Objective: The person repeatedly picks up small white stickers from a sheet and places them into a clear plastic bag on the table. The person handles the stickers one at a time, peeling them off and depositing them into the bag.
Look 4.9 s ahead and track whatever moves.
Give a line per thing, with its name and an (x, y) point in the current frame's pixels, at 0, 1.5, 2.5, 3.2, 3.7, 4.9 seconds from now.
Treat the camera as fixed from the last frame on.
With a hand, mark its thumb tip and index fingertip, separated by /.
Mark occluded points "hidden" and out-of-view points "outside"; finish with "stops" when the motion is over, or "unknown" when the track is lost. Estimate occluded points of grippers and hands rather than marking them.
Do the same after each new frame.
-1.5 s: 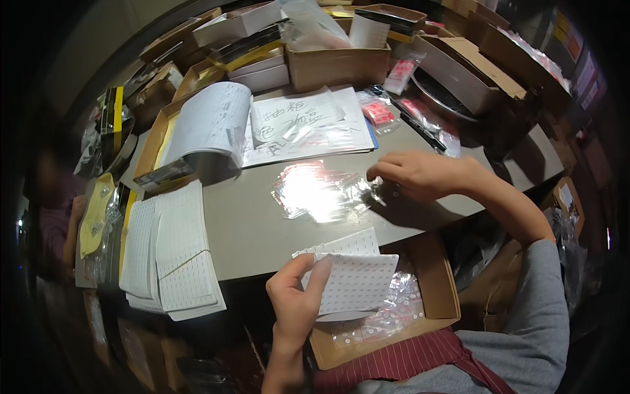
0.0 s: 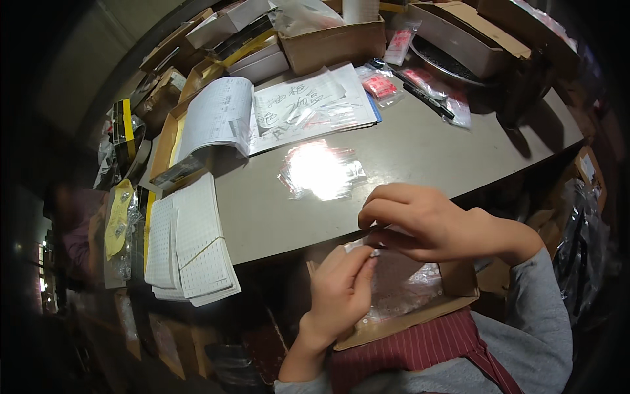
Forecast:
white sticker sheet: (389, 268) (373, 248) (373, 244) (393, 268) (397, 289) (399, 274)
left hand: (370, 259)/(374, 251) (348, 237)/(351, 234) (349, 234)/(352, 232) (368, 247)/(371, 240) (373, 252)/(386, 255) (378, 255)/(382, 249)
right hand: (395, 241)/(372, 223) (363, 169)/(360, 158) (357, 160)/(356, 136) (383, 230)/(361, 222) (397, 233)/(392, 228) (396, 228)/(369, 215)

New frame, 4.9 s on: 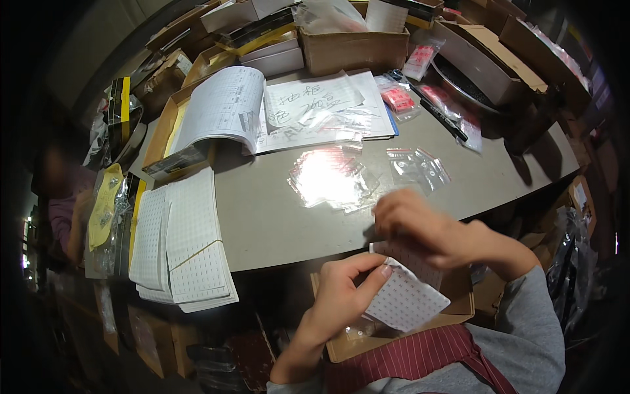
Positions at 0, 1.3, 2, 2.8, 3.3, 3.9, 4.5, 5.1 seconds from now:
white sticker sheet: (406, 291) (395, 275) (388, 293) (398, 285) (391, 283) (386, 278) (370, 274) (377, 277)
bunch of small clear zip bags: (417, 167) (417, 167) (417, 167) (422, 171) (420, 211) (420, 211) (426, 209) (443, 229)
left hand: (387, 271)/(389, 264) (371, 263)/(368, 256) (379, 268)/(376, 266) (369, 266)/(372, 272) (362, 269)/(366, 270) (349, 266)/(357, 270) (327, 268)/(336, 276) (338, 269)/(344, 281)
right hand: (407, 245)/(385, 231) (396, 171)/(376, 153) (402, 279)/(401, 268) (437, 203)/(441, 180) (428, 173)/(426, 160) (431, 174)/(446, 160) (441, 206)/(449, 188) (429, 249)/(422, 224)

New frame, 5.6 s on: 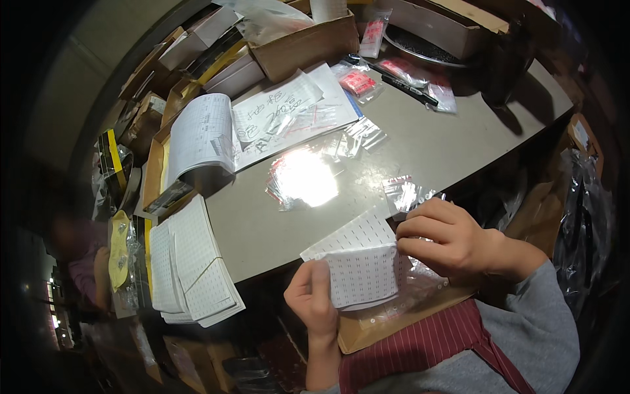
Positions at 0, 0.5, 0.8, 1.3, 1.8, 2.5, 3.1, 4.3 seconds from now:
white sticker sheet: (358, 264) (365, 260) (356, 261) (343, 273) (339, 278) (341, 276) (345, 278) (360, 262)
bunch of small clear zip bags: (408, 195) (408, 195) (408, 195) (408, 195) (391, 184) (388, 181) (388, 202) hidden
small clear zip bag with buttons: (366, 134) (361, 132) (365, 133) (402, 135) (402, 135) (402, 135) (402, 135) hidden
left hand: (319, 261)/(331, 270) (321, 255)/(335, 265) (313, 263)/(328, 271) (296, 276)/(313, 284) (291, 282)/(308, 290) (294, 281)/(311, 284) (295, 281)/(312, 286) (333, 266)/(340, 260)
right hand: (414, 248)/(407, 243) (384, 129)/(376, 121) (376, 131)/(375, 113) (441, 148)/(434, 129) (417, 224)/(395, 181) (408, 226)/(390, 165) (423, 222)/(396, 207) (393, 261)/(380, 239)

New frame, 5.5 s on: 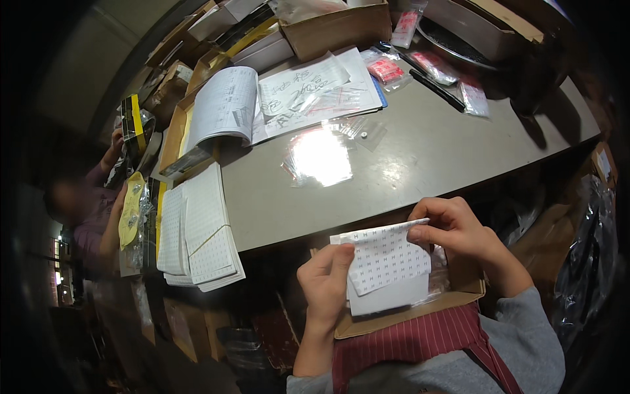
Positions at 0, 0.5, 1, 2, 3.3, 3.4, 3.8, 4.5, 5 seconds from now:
white sticker sheet: (386, 261) (380, 266) (386, 272) (386, 264) (369, 250) (369, 249) (380, 246) (388, 252) (392, 257)
left hand: (350, 245)/(354, 256) (366, 249)/(358, 256) (359, 246)/(356, 260) (352, 244)/(350, 254) (355, 254)/(351, 249) (364, 255)/(357, 245) (363, 271)/(368, 259) (366, 274)/(362, 265) (367, 275)/(368, 263)
right hand: (411, 237)/(412, 229) (390, 251)/(375, 226) (376, 246)/(375, 231) (363, 130)/(362, 122) (401, 247)/(388, 227) (398, 257)/(386, 239) (404, 233)/(395, 210) (414, 239)/(410, 220) (410, 248)/(410, 232)

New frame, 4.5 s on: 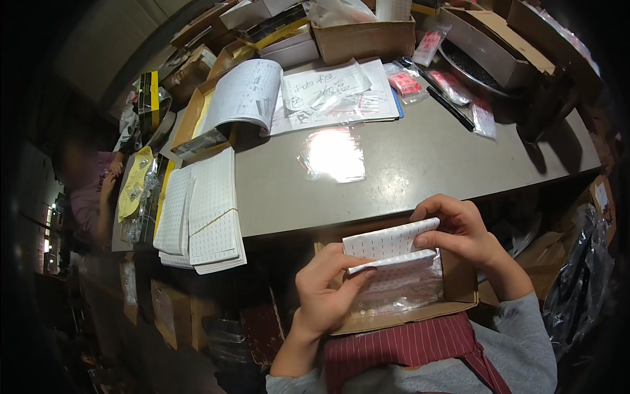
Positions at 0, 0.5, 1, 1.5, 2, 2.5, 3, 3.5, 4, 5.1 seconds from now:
white sticker sheet: (392, 251) (395, 256) (394, 256) (386, 250) (385, 246) (369, 223) (369, 222) (366, 222) (361, 233) (374, 236)
left hand: (368, 271)/(366, 261) (370, 272)/(373, 260) (364, 266)/(368, 254) (364, 261)/(366, 247) (364, 251)/(365, 239) (350, 224)/(348, 213) (348, 224)/(346, 214) (346, 215)/(345, 213) (347, 211)/(343, 221) (343, 207)/(346, 212)
right hand: (418, 241)/(415, 224) (413, 250)/(414, 235) (409, 251)/(415, 238) (407, 244)/(409, 235) (361, 167)/(329, 142) (365, 136)/(352, 111) (382, 187)/(371, 171) (401, 212)/(375, 185) (378, 215)/(363, 197) (375, 151)/(382, 143)

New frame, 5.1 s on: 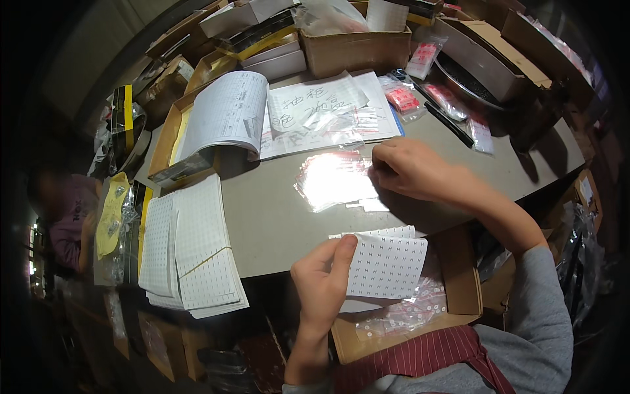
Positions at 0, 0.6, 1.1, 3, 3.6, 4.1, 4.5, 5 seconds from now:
left hand: (350, 240)/(351, 243) (352, 245)/(351, 244) (350, 248)/(347, 247) (348, 243)/(347, 248) (346, 244)/(341, 261) (348, 246)/(346, 249) unknown
right hand: (375, 175)/(382, 165) (397, 178)/(395, 170) (410, 235)/(393, 212) (408, 182)/(415, 176) (411, 248)/(406, 234) (385, 176)/(389, 166) (382, 186)/(384, 174) (399, 190)/(403, 177)

